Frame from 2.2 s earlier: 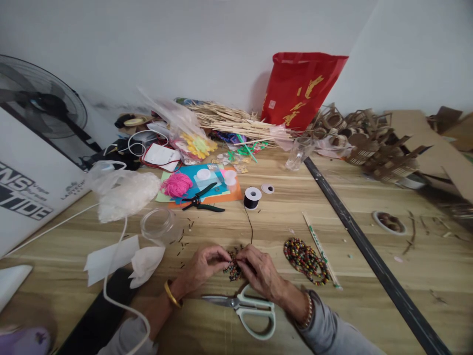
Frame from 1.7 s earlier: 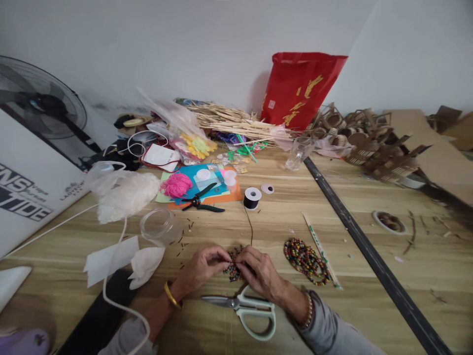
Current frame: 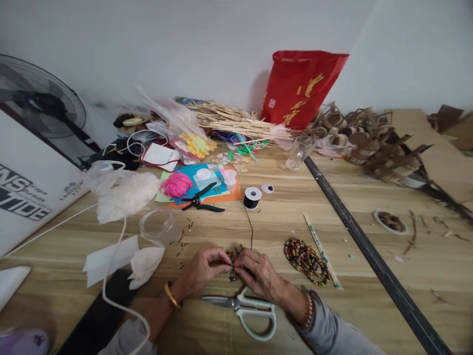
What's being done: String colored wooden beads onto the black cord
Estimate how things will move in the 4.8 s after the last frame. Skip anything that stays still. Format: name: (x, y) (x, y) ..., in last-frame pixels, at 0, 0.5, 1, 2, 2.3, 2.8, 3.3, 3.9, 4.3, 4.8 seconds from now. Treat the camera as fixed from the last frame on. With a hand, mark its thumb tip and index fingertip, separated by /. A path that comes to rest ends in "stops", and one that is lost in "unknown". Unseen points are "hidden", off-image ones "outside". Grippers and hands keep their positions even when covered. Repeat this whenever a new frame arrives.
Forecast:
left hand: (231, 268)/(229, 268) (231, 268)/(228, 270) (234, 268)/(230, 273) (234, 274)/(231, 277) (233, 279)/(233, 283) (233, 276)/(233, 280) (233, 267)/(232, 269) stops
right hand: (237, 270)/(233, 271) (236, 272)/(232, 271) (239, 273)/(234, 272) (238, 268)/(235, 271) (240, 265)/(237, 269) (244, 251)/(244, 256) (244, 251)/(244, 255) (238, 266)/(238, 271) stops

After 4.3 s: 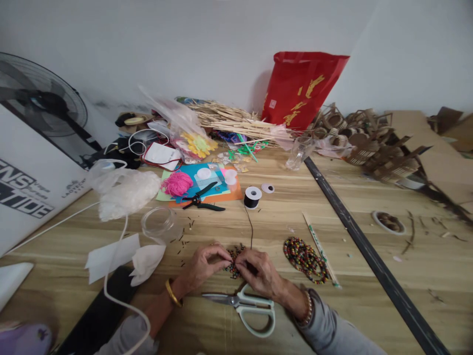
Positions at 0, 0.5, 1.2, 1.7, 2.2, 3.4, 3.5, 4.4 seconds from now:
left hand: (232, 263)/(231, 264) (233, 263)/(231, 265) (233, 265)/(231, 267) (232, 266)/(231, 268) (232, 268)/(229, 270) (235, 266)/(230, 271) (235, 265)/(230, 269) (238, 277)/(237, 283)

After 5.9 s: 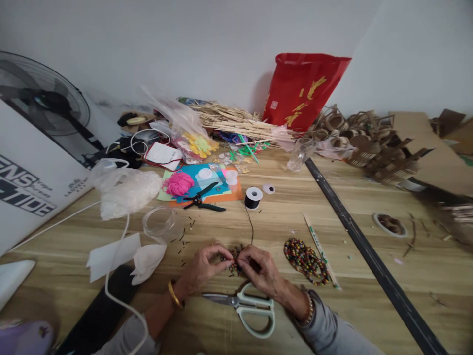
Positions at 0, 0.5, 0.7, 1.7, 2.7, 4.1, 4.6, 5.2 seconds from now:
left hand: (231, 262)/(231, 263) (233, 263)/(233, 264) (233, 264)/(233, 264) (235, 262)/(234, 264) (234, 265)/(232, 266) (235, 264)/(232, 268) (244, 281)/(248, 282) (247, 283)/(251, 287)

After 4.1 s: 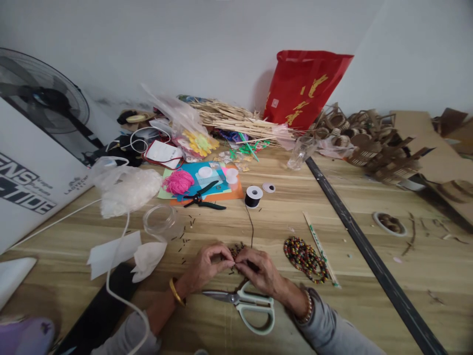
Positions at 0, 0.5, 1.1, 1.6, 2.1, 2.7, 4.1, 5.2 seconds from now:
left hand: (236, 262)/(232, 266) (244, 279)/(248, 279) (247, 281)/(251, 285) (235, 258)/(235, 260) (235, 258)/(234, 259) (235, 257)/(236, 259) (235, 260)/(236, 261) (237, 261)/(233, 266)
right hand: (237, 265)/(235, 268) (243, 256)/(242, 263) (245, 256)/(244, 262) (243, 259)/(242, 264) (242, 258)/(241, 262) (242, 259)/(241, 265) (241, 261)/(241, 267) (239, 267)/(239, 268)

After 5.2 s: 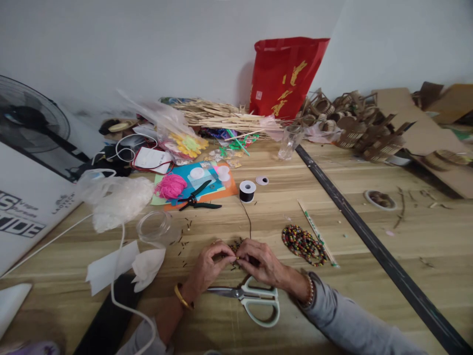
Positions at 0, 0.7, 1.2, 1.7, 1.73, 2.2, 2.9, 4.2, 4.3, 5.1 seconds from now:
left hand: (236, 257)/(233, 262) (236, 255)/(232, 261) (237, 257)/(236, 263) (238, 263)/(241, 269) (239, 263)/(242, 269) (239, 261)/(241, 267) (232, 255)/(235, 253) stops
right hand: (238, 262)/(239, 264) (238, 260)/(238, 262) (241, 253)/(240, 257) stops

